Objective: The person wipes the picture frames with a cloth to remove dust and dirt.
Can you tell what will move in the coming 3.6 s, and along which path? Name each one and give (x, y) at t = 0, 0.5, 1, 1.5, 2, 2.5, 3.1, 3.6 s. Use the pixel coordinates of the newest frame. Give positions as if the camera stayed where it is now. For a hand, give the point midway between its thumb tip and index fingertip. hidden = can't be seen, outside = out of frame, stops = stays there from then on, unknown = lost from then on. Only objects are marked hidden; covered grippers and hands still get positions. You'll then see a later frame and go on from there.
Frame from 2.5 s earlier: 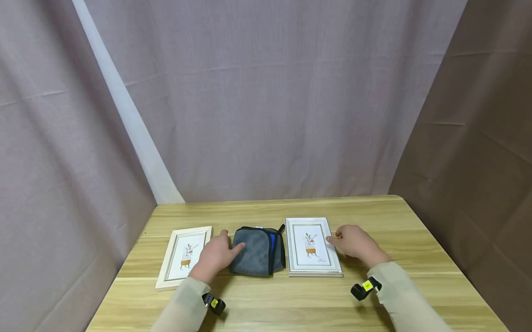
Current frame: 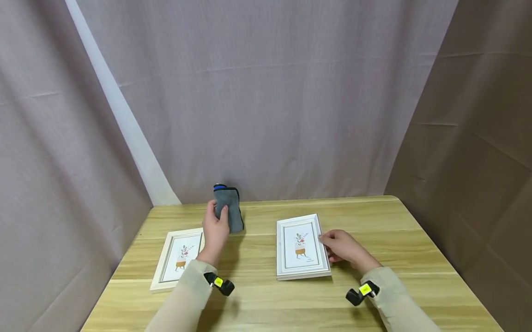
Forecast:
gray cleaning cloth with dark trim: (229, 208) (255, 219) (245, 214) (261, 218) (263, 220) (266, 224) (266, 228) (266, 238)
left hand: (233, 204) (257, 214) (249, 210) (274, 217) (279, 221) (282, 228) (281, 234) (281, 241)

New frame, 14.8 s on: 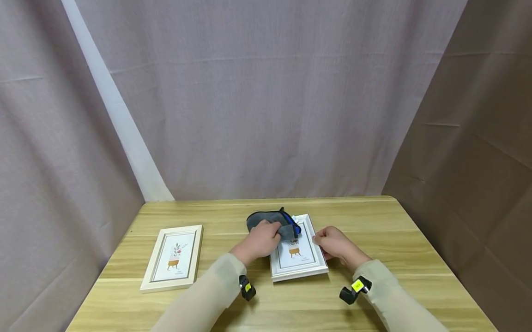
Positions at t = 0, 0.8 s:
gray cleaning cloth with dark trim: (274, 227) (272, 248)
left hand: (290, 227) (288, 254)

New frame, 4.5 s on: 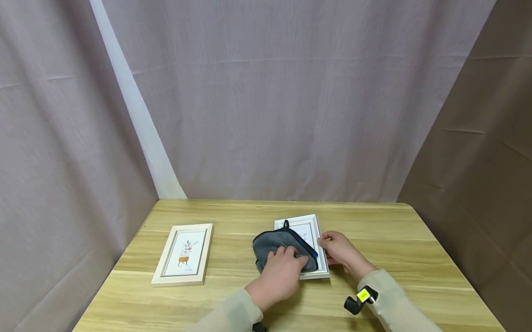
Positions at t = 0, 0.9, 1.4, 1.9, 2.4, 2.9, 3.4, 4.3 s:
gray cleaning cloth with dark trim: (284, 250) (283, 239) (282, 232) (280, 229) (282, 230) (284, 235) (283, 245) (282, 250)
left hand: (311, 265) (310, 250) (311, 240) (309, 234) (309, 237) (308, 242) (309, 252) (304, 261)

